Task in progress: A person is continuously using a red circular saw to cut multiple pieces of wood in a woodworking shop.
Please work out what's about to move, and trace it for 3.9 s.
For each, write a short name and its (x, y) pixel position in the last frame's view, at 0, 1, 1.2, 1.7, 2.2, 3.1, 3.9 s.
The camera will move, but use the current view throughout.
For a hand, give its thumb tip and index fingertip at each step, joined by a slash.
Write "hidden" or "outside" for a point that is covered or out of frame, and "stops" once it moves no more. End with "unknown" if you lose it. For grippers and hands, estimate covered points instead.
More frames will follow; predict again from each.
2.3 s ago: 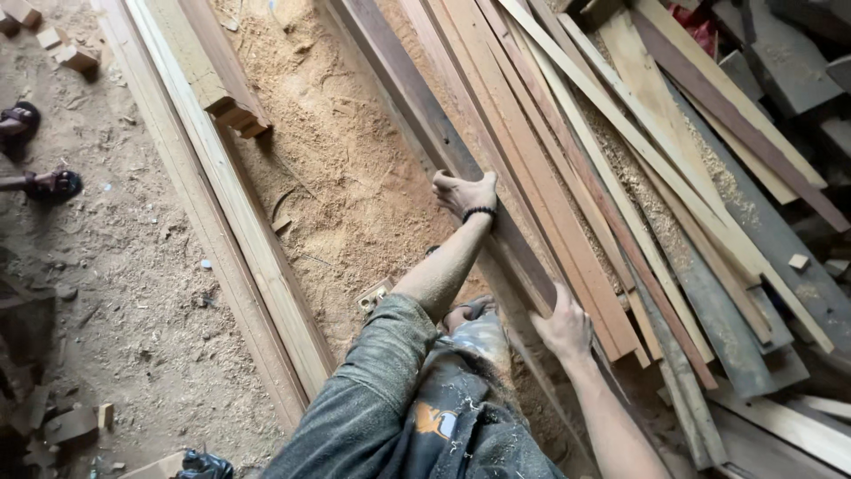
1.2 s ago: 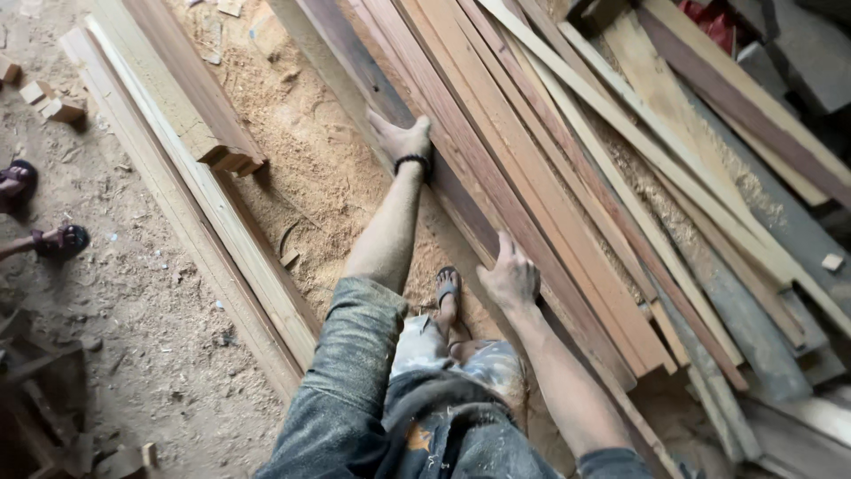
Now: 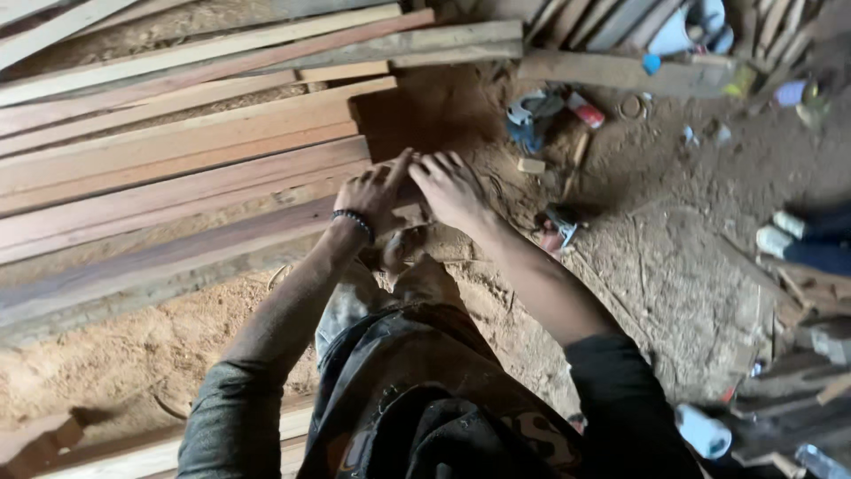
long dark reddish-brown wooden plank: (186, 259) (278, 242) stops
red and grey circular saw: (558, 229) (558, 229) (558, 229) (583, 236) (611, 226) (576, 200) (545, 187)
left hand: (398, 225)/(405, 161) (550, 220)/(556, 209) (540, 233)/(546, 219) (520, 252)/(520, 237) (577, 240)/(564, 223) (550, 232)/(529, 232) (473, 186)/(470, 199)
right hand: (424, 201)/(408, 176) (540, 229)/(541, 218) (538, 230)/(536, 221) (549, 239)/(550, 224) (587, 248)/(583, 222) (602, 228)/(616, 234) (589, 213)/(583, 196)

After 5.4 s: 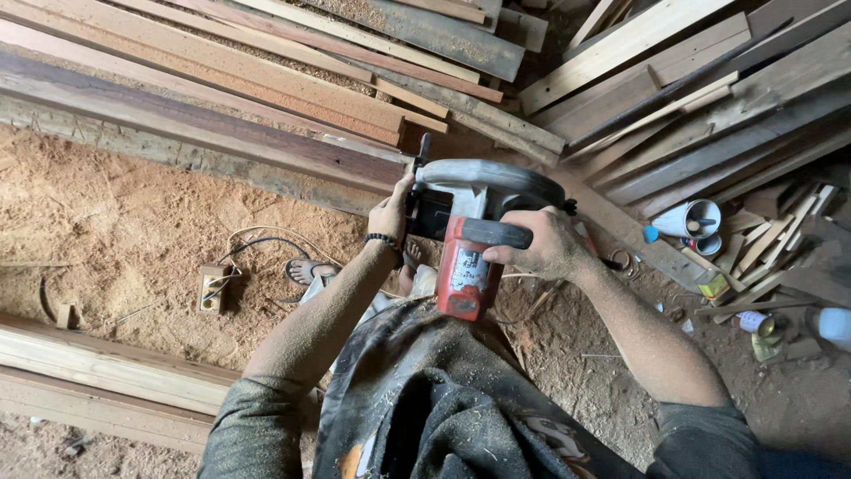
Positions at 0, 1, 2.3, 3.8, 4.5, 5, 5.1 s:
red and grey circular saw: (479, 224) (436, 211) (382, 200) (324, 186) (294, 173) (265, 169) (261, 166)
left hand: (422, 182)/(414, 202) (379, 166)/(376, 188) (326, 161)/(330, 184) (260, 142)/(277, 168) (235, 136)/(256, 164) (209, 126)/(233, 157) (208, 128)/(231, 159)
right hand: (488, 260)/(500, 249) (438, 244)/(454, 237) (381, 234)/(400, 224) (312, 213)/(331, 202) (289, 207)/(307, 194) (256, 200)/(279, 188) (244, 198)/(270, 187)

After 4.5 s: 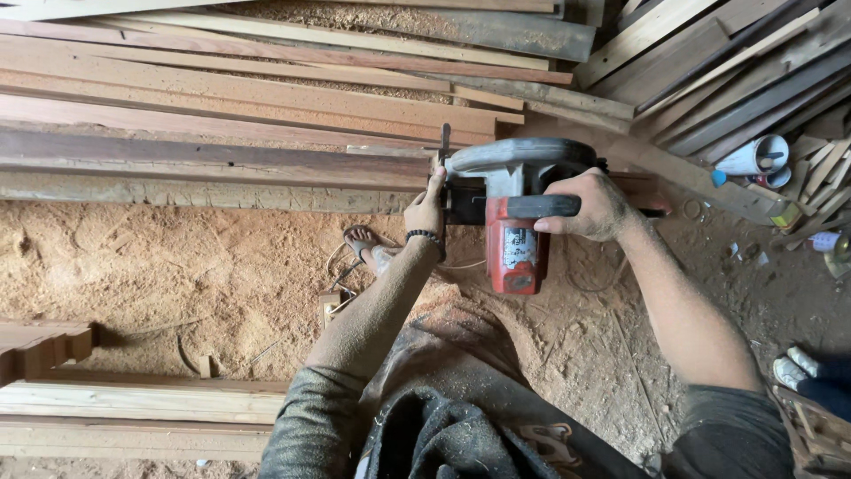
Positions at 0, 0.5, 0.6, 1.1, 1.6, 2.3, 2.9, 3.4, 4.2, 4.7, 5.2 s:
red and grey circular saw: (515, 202) (494, 204) (491, 202) (492, 208) (485, 210) (450, 204) (419, 199) (391, 198) (354, 198) (325, 195) (307, 194)
left hand: (450, 179)/(443, 199) (431, 176)/(426, 198) (427, 177)/(422, 199) (428, 174)/(424, 205) (422, 173)/(421, 202) (389, 173)/(386, 206) (355, 169)/(356, 204) (328, 167)/(332, 203) (289, 163)/(303, 200) (262, 158)/(279, 197) (241, 163)/(257, 201)
right hand: (538, 234)/(543, 219) (516, 234)/(522, 219) (512, 235)/(519, 220) (515, 239)/(515, 226) (505, 238)/(515, 225) (459, 234)/(470, 223) (423, 231)/(439, 220) (394, 230)/(414, 218) (353, 228)/(373, 216) (314, 223)/(339, 213) (288, 224)/(310, 214)

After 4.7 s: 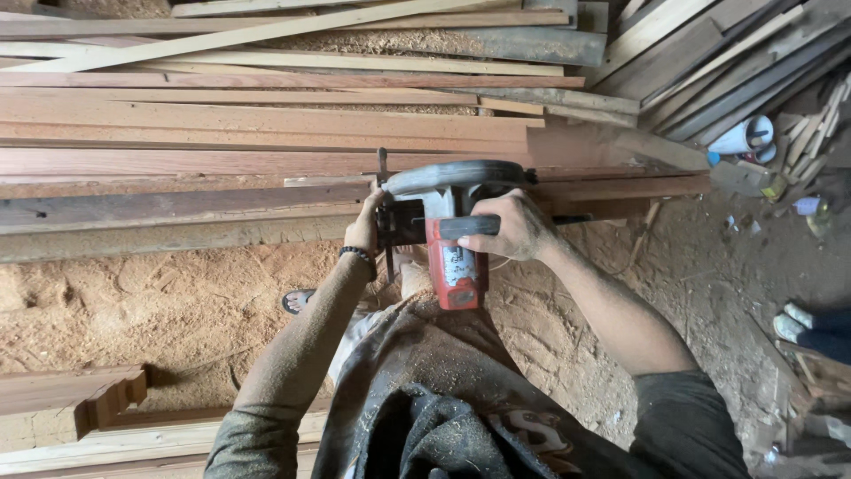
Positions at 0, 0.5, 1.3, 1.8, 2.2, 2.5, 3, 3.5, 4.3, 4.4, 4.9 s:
red and grey circular saw: (452, 221) (432, 222) (404, 226) (384, 227) (362, 226) (347, 228) (324, 230) (292, 233) (255, 234) (250, 235) (223, 236)
left hand: (393, 194)/(387, 225) (366, 200)/(362, 230) (337, 199)/(344, 229) (317, 204)/(326, 232) (295, 203)/(306, 233) (281, 204)/(297, 233) (257, 207)/(277, 236) (215, 206)/(246, 232) (173, 205)/(213, 232) (168, 206)/(210, 233) (143, 207)/(189, 233)
right hand: (462, 249)/(474, 237) (437, 252)/(450, 240) (411, 257)/(425, 241) (386, 259)/(401, 243) (364, 259)/(378, 243) (347, 261)/(362, 245) (320, 261)/(339, 246) (300, 260)/(318, 247) (256, 262)/(278, 250) (251, 263)/(276, 251) (224, 265)/(246, 251)

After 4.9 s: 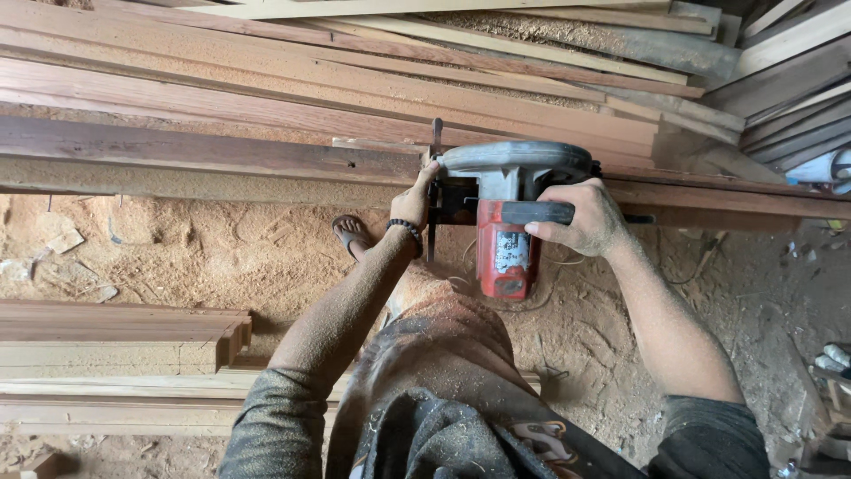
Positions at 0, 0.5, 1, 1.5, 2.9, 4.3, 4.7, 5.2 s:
red and grey circular saw: (509, 208) (490, 210) (465, 211) (440, 207) (369, 203) (298, 199) (269, 197) (247, 197)
left hand: (443, 172)/(431, 199) (420, 172)/(412, 200) (398, 172)/(390, 200) (373, 172)/(369, 203) (299, 166)/(305, 203) (231, 163)/(245, 199) (203, 155)/(228, 195) (177, 156)/(207, 191)
right hand: (531, 235)/(540, 225) (507, 241)/(516, 227) (480, 243)/(492, 229) (452, 242)/(464, 225) (366, 237)/(383, 219) (278, 232)/(305, 217) (256, 232)/(281, 215) (232, 234)/(258, 216)

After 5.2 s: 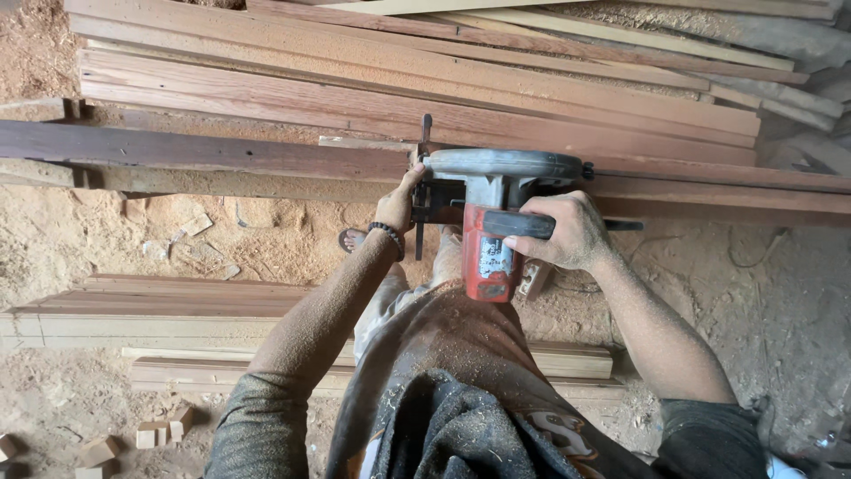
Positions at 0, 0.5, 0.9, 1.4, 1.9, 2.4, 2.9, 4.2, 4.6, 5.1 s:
red and grey circular saw: (495, 213) (470, 212) (451, 211) (425, 209) (401, 206) (376, 205) (353, 202) (289, 202) (264, 200) (241, 202)
left hand: (429, 175)/(418, 198) (405, 176)/(396, 197) (385, 176)/(380, 200) (357, 171)/(356, 200) (333, 169)/(337, 199) (308, 169)/(316, 198) (284, 164)/(294, 198) (225, 163)/(243, 196) (196, 158)/(214, 198) (177, 160)/(204, 195)
right hand: (510, 250)/(524, 233) (483, 249)/(498, 233) (459, 247)/(474, 231) (432, 248)/(447, 230) (401, 245)/(416, 227) (372, 242)/(391, 224) (348, 239)/(366, 222) (274, 248)/(291, 224) (253, 246)/(273, 221) (218, 243)/(240, 221)

